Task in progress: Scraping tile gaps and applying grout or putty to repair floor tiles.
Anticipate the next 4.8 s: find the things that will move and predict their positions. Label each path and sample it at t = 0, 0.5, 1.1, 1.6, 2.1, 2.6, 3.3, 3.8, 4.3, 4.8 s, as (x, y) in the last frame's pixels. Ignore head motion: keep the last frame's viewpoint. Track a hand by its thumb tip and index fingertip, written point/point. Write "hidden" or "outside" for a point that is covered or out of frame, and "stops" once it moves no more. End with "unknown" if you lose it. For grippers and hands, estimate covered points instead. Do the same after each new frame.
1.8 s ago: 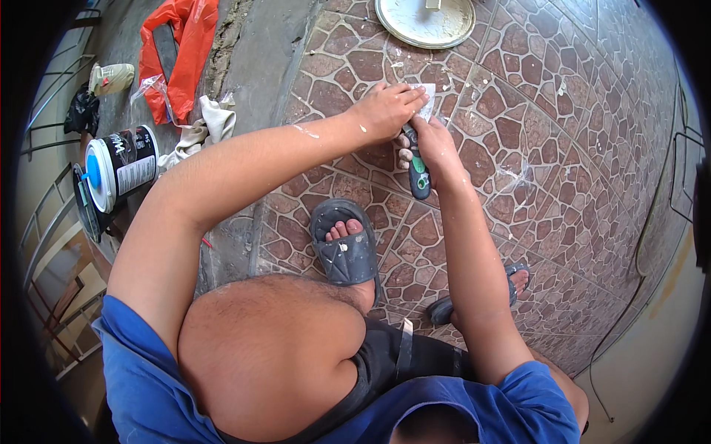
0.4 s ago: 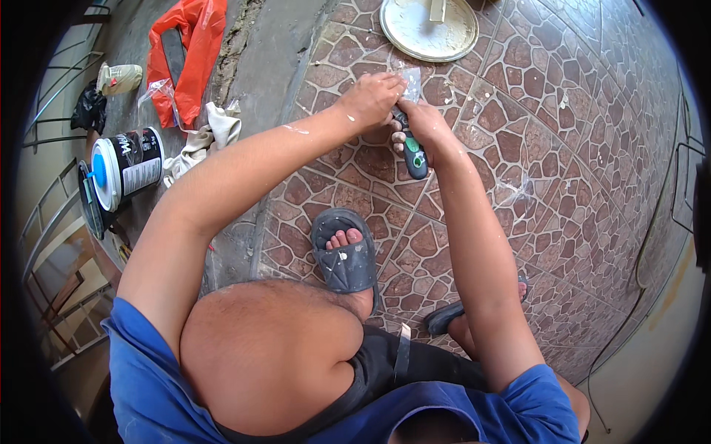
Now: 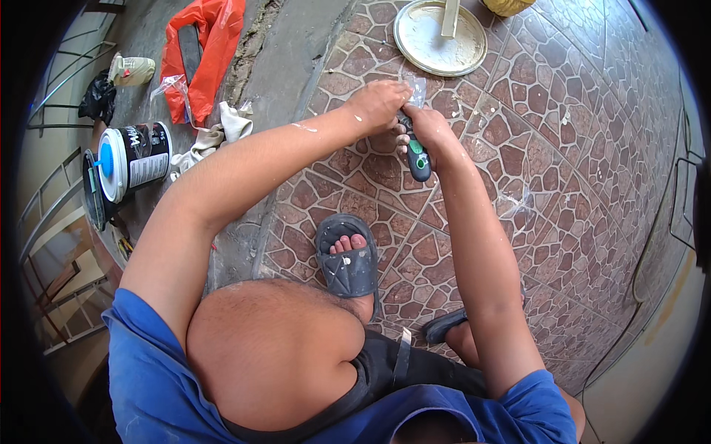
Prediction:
putty knife with green and black handle: (412, 128) (413, 114) (417, 135) (463, 125) (434, 146) (460, 169) (445, 165) (446, 163) (454, 172) (456, 179)
round white bucket lid: (440, 37) (440, 37) (440, 37) (440, 37) (440, 37) (440, 37) (390, 26) (259, 39) (266, 40) (266, 40)
long flat metal strip: (451, 13) (451, 13) (451, 13) (451, 13) (451, 13) (451, 13) (451, 13) (451, 13) outside outside
left hand: (392, 117)/(411, 91) (392, 105)/(410, 75) (373, 126)/(389, 103) (453, 101)/(446, 84) (407, 96)/(407, 82) (428, 75)/(428, 55) (362, 51)/(357, 46) (226, 40)/(229, 41) outside outside
right hand: (406, 105)/(401, 117) (403, 88)/(398, 104) (406, 114)/(404, 119) (460, 93)/(449, 99) (428, 130)/(422, 135) (453, 146)/(450, 148) (438, 147)/(434, 148) (437, 145)/(435, 146) (448, 154)/(445, 155) (454, 162)/(448, 159)

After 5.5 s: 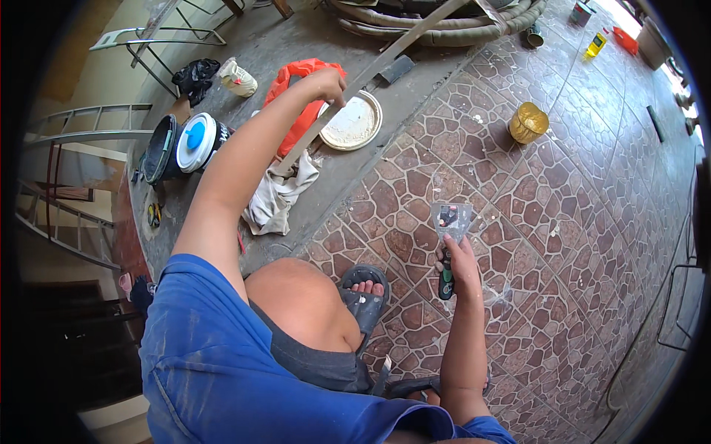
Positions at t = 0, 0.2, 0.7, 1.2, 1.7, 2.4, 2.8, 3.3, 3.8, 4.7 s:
putty knife with green and black handle: (449, 250) (443, 253) (445, 259) (433, 252) (430, 257) (427, 263) (441, 260) (435, 250) (436, 259) (464, 208)
long flat metal strip: (367, 75) (351, 79) (327, 73) (333, 70) (342, 73) (366, 87) stops
yellow ribbed plastic pot: (528, 123) (528, 123) (528, 123) (528, 123) (528, 123) (530, 126) (529, 126) (422, 77) (397, 82) (398, 82)
left hand: (338, 108)/(336, 100) (333, 117)/(327, 111) (322, 97)/(321, 94) (345, 84)/(343, 84) (350, 64)/(345, 60) (520, 136)/(523, 125) (512, 132)/(514, 129) (413, 84)/(414, 81) (402, 94)/(405, 83) (448, 199)/(464, 191)
right hand: (446, 235)/(444, 235) (439, 238)/(437, 238) (443, 244)/(442, 242) (428, 236)/(427, 237) (427, 243)/(428, 239) (426, 247)/(425, 244) (440, 245)/(439, 245) (433, 235)/(433, 237) (437, 243)/(435, 245) (466, 197)/(458, 202)

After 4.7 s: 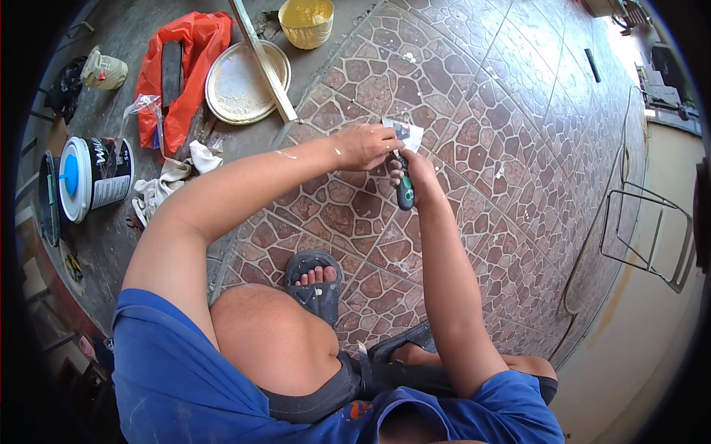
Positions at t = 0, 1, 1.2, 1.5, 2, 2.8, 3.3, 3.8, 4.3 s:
putty knife with green and black handle: (402, 163) (498, 232) (498, 216) (492, 219) (487, 208) (495, 212) (501, 207) (501, 205) (527, 258)
left hand: (383, 156)/(402, 146) (364, 125)/(381, 115) (352, 156)/(370, 148) (388, 172)/(407, 165) (487, 210)/(498, 196) (493, 210)/(501, 199) (497, 203)/(504, 195) (500, 202)/(507, 193) (528, 252)/(530, 247)
right hand: (402, 149)/(394, 156) (498, 219)/(499, 226) (501, 201)/(492, 208) (494, 204)/(484, 212) (483, 197)/(470, 199) (491, 203)/(480, 209) (498, 196)/(488, 202) (497, 196)/(487, 200) (524, 252)/(517, 253)

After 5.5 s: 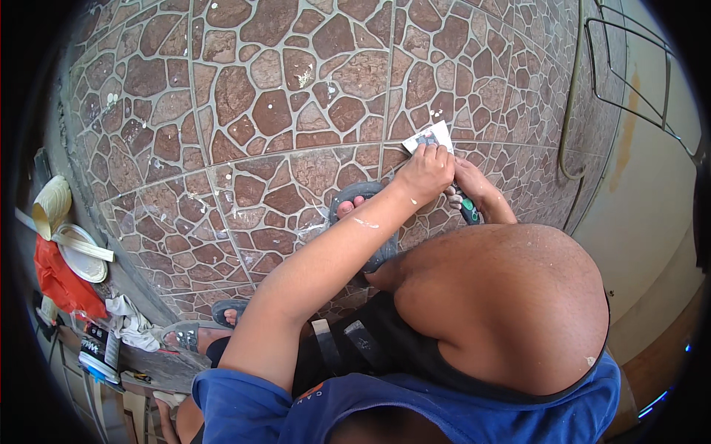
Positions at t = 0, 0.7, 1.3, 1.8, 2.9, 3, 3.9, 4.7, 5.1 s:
putty knife with green and black handle: (448, 176) (440, 162) (435, 170) (429, 174) (419, 176) (417, 169) (427, 170) stops
left hand: (444, 168)/(443, 159) (435, 153)/(435, 145) (430, 159)/(430, 154) (423, 164)/(422, 160) (419, 160)/(429, 151) (413, 156)/(427, 148) (424, 161)/(446, 149) (438, 149)/(432, 128) (430, 160)/(422, 135)
right hand: (445, 159)/(435, 163) (437, 147)/(426, 154) (433, 152)/(421, 159) (426, 158)/(415, 164) (424, 153)/(408, 158) (424, 146)/(409, 154) (439, 149)/(424, 147) (420, 162)/(424, 150) (422, 173)/(424, 159)

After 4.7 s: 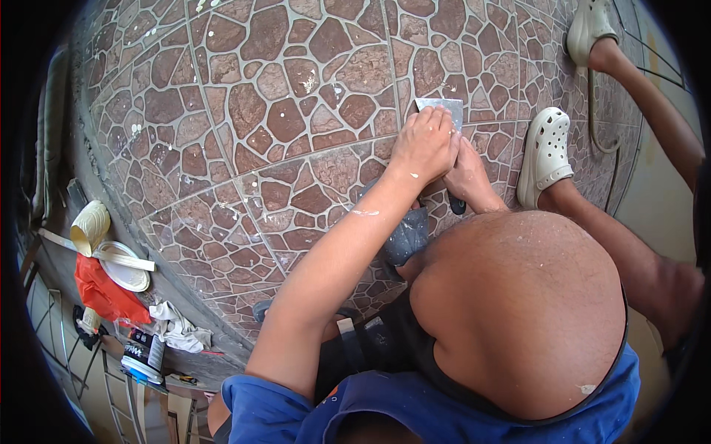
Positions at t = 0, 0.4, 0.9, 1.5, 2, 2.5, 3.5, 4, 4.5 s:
putty knife with green and black handle: (448, 155) (449, 161) (447, 161) (442, 160) (445, 159) (429, 162) (457, 159) stops
left hand: (455, 135)/(446, 114) (449, 147)/(437, 123) (446, 150)/(434, 124) (441, 145)/(428, 122) (441, 141)/(432, 122) (421, 145)/(425, 126) (440, 143)/(435, 124) stops
right hand: (440, 151)/(444, 138) (444, 162)/(446, 147) (440, 166)/(438, 138) (435, 162)/(433, 143) (436, 160)/(434, 136) (422, 153)/(437, 120) (453, 140)/(454, 117) stops

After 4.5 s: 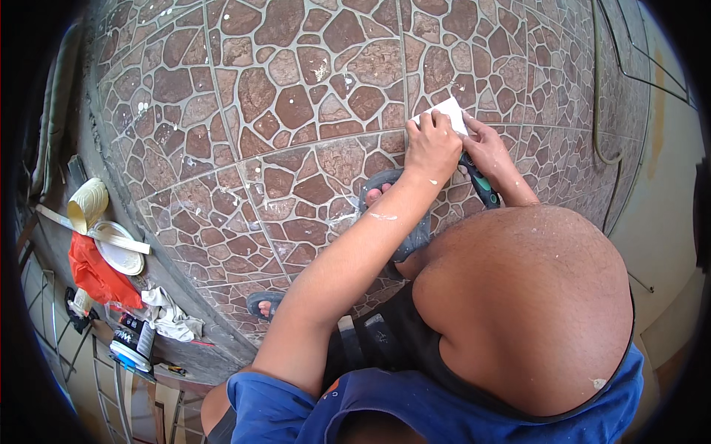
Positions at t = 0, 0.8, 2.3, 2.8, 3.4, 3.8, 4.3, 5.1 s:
putty knife with green and black handle: (465, 155) (448, 161) (446, 148) (458, 156) (456, 155) (462, 152) (409, 150) (432, 151)
left hand: (448, 140)/(444, 120) (449, 138)/(451, 119) (448, 125)/(451, 116) (444, 141)/(441, 125) (441, 140)/(439, 124) (444, 139)/(442, 124) (399, 129)/(403, 113) (429, 129)/(442, 113)
right hand: (458, 137)/(462, 120) (450, 144)/(468, 121) (459, 126)/(455, 129) (458, 129)/(458, 130) (457, 128)/(453, 127) (458, 125)/(455, 125) (413, 121)/(415, 116) (441, 125)/(440, 124)

